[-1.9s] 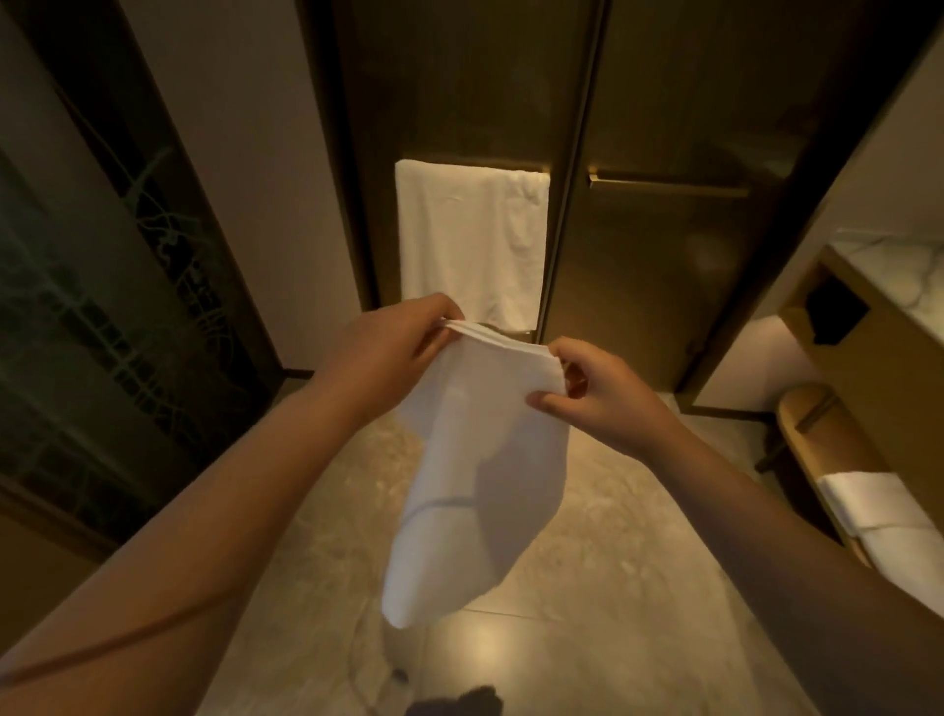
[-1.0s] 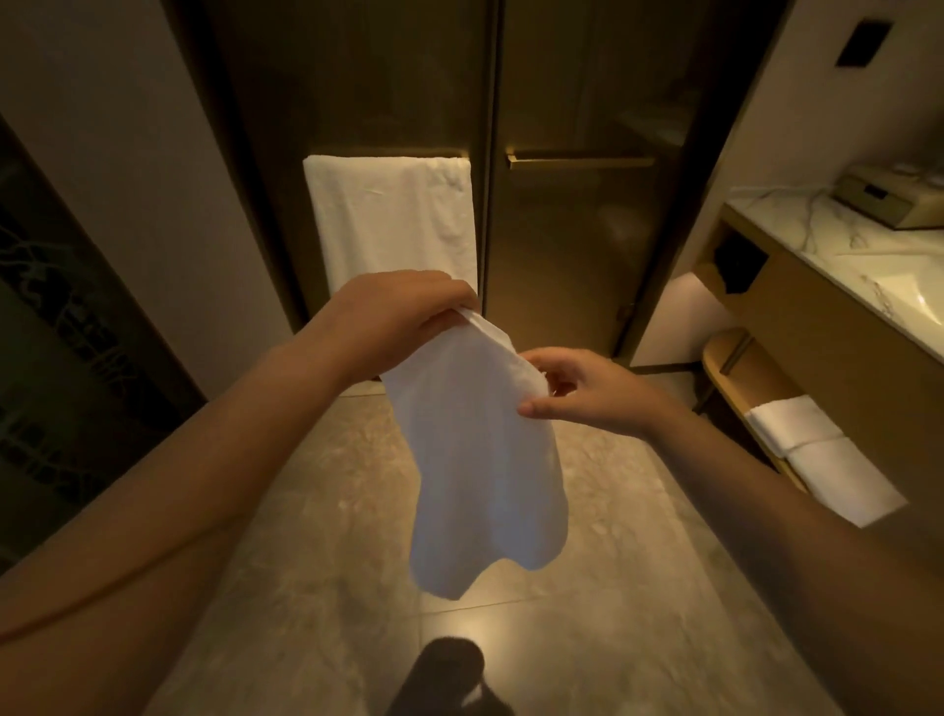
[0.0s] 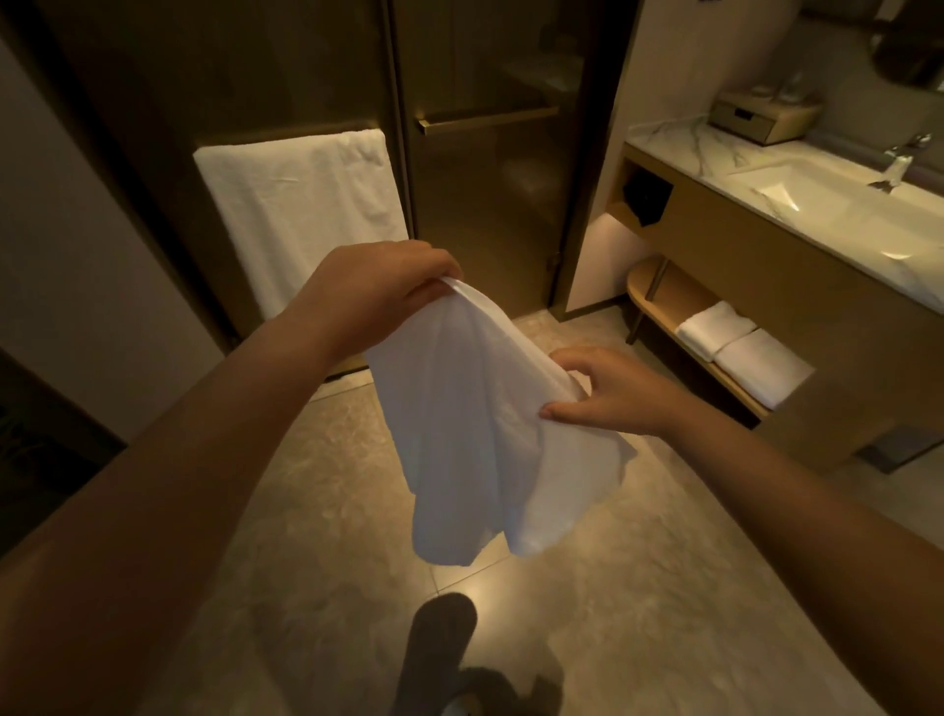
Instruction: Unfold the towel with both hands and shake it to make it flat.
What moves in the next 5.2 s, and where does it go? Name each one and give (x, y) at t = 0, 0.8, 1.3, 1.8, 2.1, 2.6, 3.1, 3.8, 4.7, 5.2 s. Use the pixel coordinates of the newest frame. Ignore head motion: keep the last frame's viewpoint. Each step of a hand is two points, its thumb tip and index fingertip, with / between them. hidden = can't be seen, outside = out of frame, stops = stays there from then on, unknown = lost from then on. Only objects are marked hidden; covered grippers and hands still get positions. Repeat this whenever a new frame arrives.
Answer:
white towel: (484, 421) (522, 417) (560, 447) (585, 495) (562, 482) (537, 499) (529, 490) (488, 473) (544, 428) (680, 348)
left hand: (446, 281)/(454, 276) (478, 279)/(479, 276) (521, 345)/(499, 337) (622, 452)/(591, 422) (577, 408)/(572, 411) (531, 402)/(530, 408) (449, 397)/(444, 409) (427, 403)/(426, 411) (553, 359)/(552, 355) (657, 303)/(657, 297)
right hand: (529, 402)/(521, 378) (619, 419)/(618, 408) (590, 386)/(598, 363) (587, 385)/(608, 369) (571, 383)/(579, 361) (566, 389)/(569, 380) (602, 382)/(586, 378) (581, 388)/(573, 382) (563, 356)/(553, 360) (661, 303)/(653, 306)

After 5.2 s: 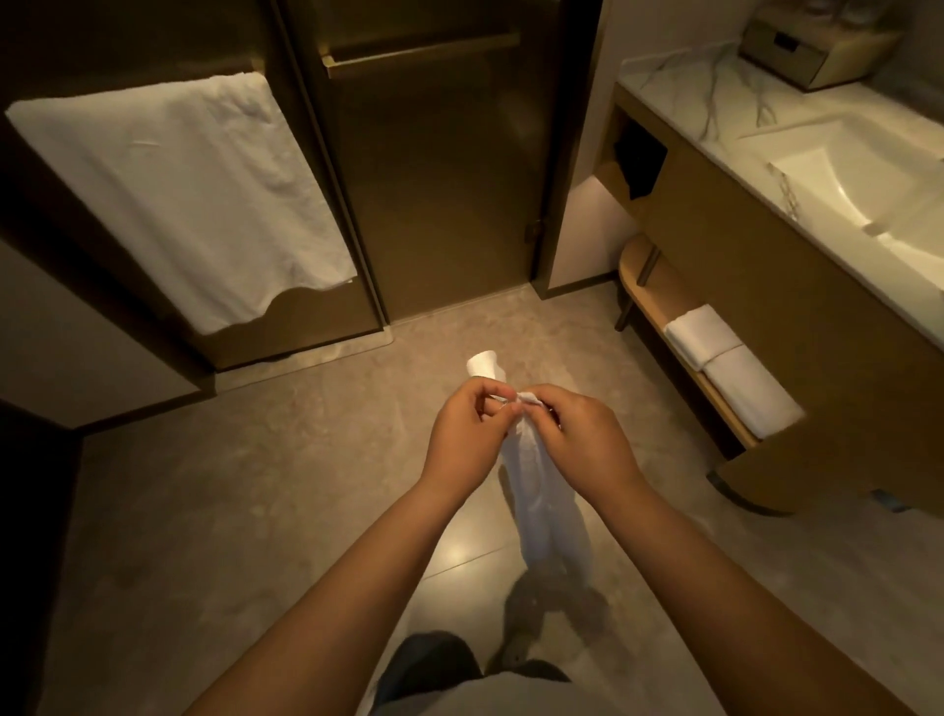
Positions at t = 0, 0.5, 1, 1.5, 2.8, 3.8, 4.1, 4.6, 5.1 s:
white towel: (537, 480) (525, 383) (461, 281) (501, 243) (488, 212) (522, 242) (510, 252) (484, 231) (482, 220)
left hand: (517, 402)/(517, 396) (518, 310)/(523, 301) (462, 256)/(464, 243) (455, 220)/(458, 209) (415, 213)/(416, 219) (441, 248)/(442, 251) (439, 258)/(441, 262) (419, 227)/(420, 234) (415, 214)/(419, 217)
right hand: (524, 402)/(517, 401) (527, 309)/(522, 317) (468, 255)/(467, 260) (517, 199)/(514, 205) (554, 171)/(551, 175) (574, 198)/(574, 201) (568, 212)/(565, 216) (544, 197)/(546, 198) (535, 189)/(535, 189)

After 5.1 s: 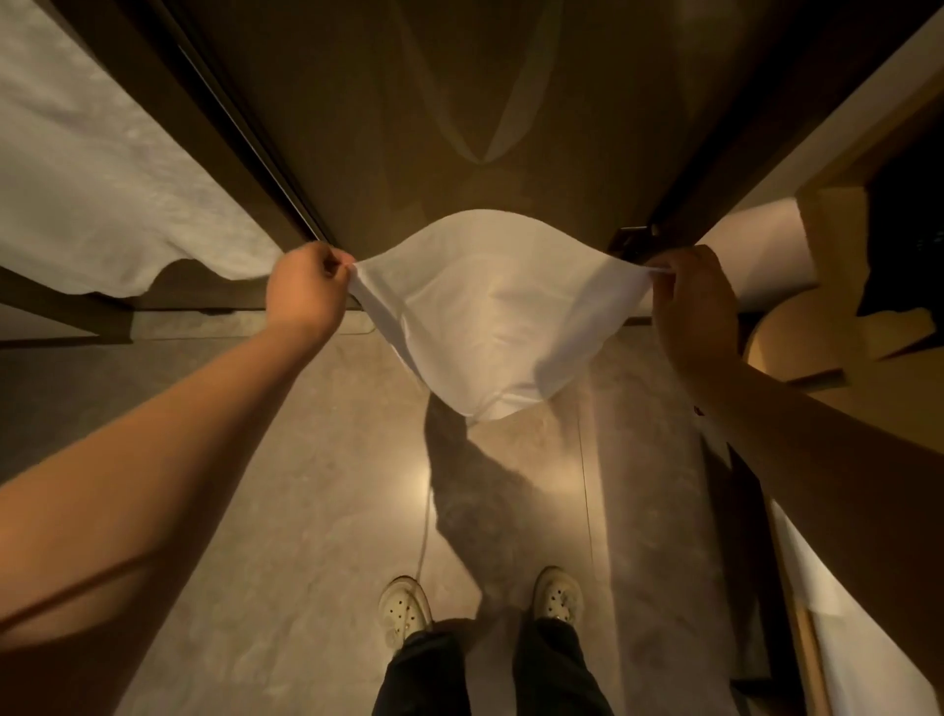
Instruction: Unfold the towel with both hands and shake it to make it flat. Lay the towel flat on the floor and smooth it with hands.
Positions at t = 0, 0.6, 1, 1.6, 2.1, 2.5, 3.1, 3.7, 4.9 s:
white towel: (494, 313) (485, 367) (486, 400) (479, 416) (478, 410) (481, 400) (482, 395) (471, 428) (479, 444)
left hand: (344, 262)/(355, 266) (401, 340)/(405, 341) (421, 392)/(424, 390) (389, 435)/(394, 430) (403, 452)/(400, 448) (461, 421)/(456, 403) (453, 408)/(452, 400) (437, 458)/(436, 450) (484, 483)/(492, 469)
right hand: (650, 271)/(650, 263) (575, 359)/(577, 356) (551, 395)/(551, 391) (543, 458)/(546, 452) (538, 472)/(552, 472) (535, 421)/(547, 417) (537, 417)/(543, 416) (529, 466)/(523, 459) (562, 457)/(562, 454)

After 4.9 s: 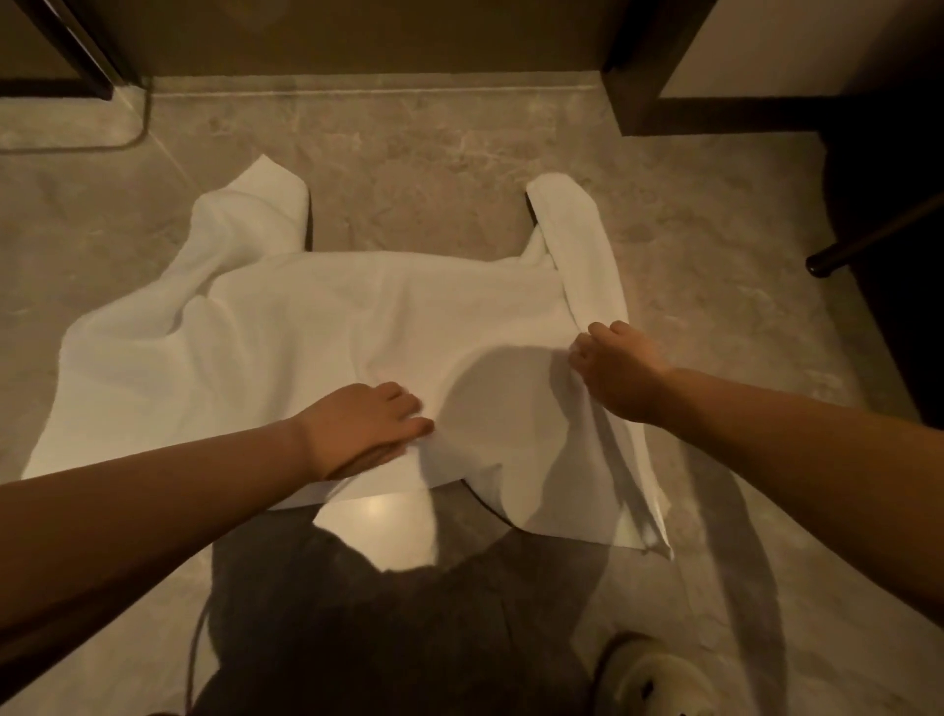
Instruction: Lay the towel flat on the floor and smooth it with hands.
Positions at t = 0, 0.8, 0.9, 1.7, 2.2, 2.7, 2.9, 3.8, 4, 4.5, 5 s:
white towel: (398, 362) (421, 399) (419, 396) (418, 402) (415, 388) (414, 395) (413, 391) (411, 370) (399, 372) (390, 367) (390, 391)
left hand: (415, 446)/(434, 416) (407, 349)/(419, 301) (383, 299)/(391, 250) (368, 299)/(369, 297) (330, 257)/(342, 231) (448, 388)/(446, 305) (457, 383)/(455, 296) (426, 321)/(425, 269) (317, 315)/(319, 268) (210, 384)/(199, 323) (195, 443)/(159, 374)
right hand: (589, 371)/(585, 368) (595, 329)/(573, 311) (569, 300)/(544, 271) (566, 274)/(562, 269) (544, 274)/(545, 224) (530, 312)/(559, 258) (532, 302)/(565, 251) (473, 316)/(482, 260) (407, 351)/(400, 288) (295, 411)/(277, 346) (271, 448)/(269, 368)

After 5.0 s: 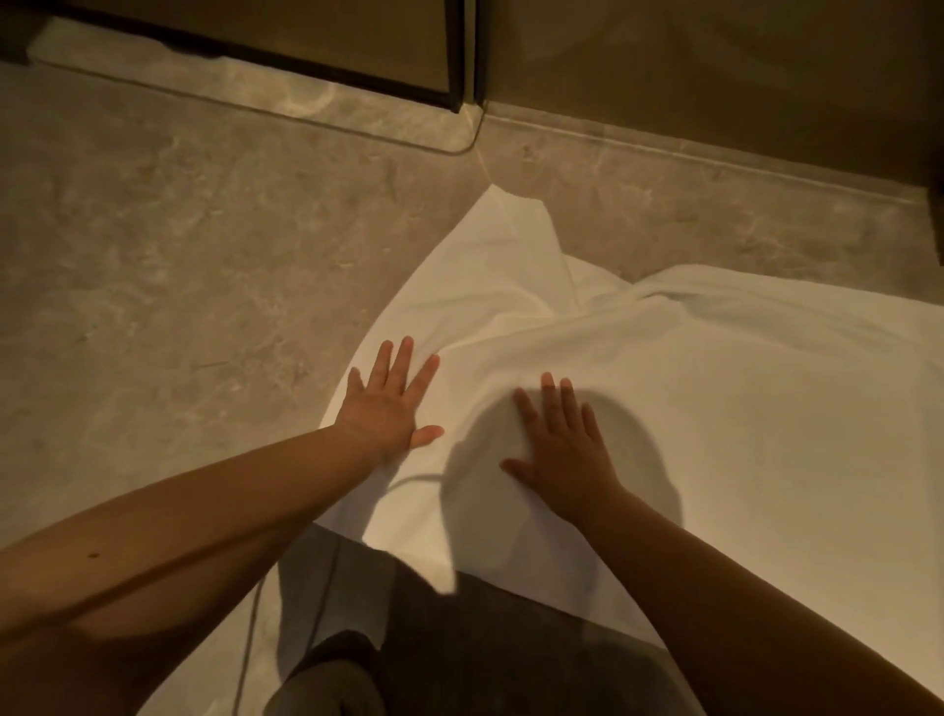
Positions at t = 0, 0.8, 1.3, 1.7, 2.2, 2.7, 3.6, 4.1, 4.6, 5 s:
white towel: (634, 450) (628, 447) (620, 439) (614, 430) (619, 424) (614, 413) (626, 407) (599, 412) (609, 411) (621, 418)
left hand: (438, 423)/(432, 353) (495, 358)/(485, 308) (535, 318)/(521, 268) (530, 311)/(507, 252) (551, 344)/(545, 282) (555, 328)/(549, 278) (537, 303)/(531, 256) (633, 359)/(633, 307) (736, 412)/(737, 352) (632, 441)/(632, 383)
right hand: (501, 456)/(522, 383) (537, 407)/(569, 348) (583, 390)/(621, 338) (583, 392)/(620, 340) (629, 356)/(667, 314) (605, 328)/(635, 285) (569, 318)/(585, 272) (715, 335)/(739, 297) (854, 374)/(898, 345) (734, 446)/(764, 387)

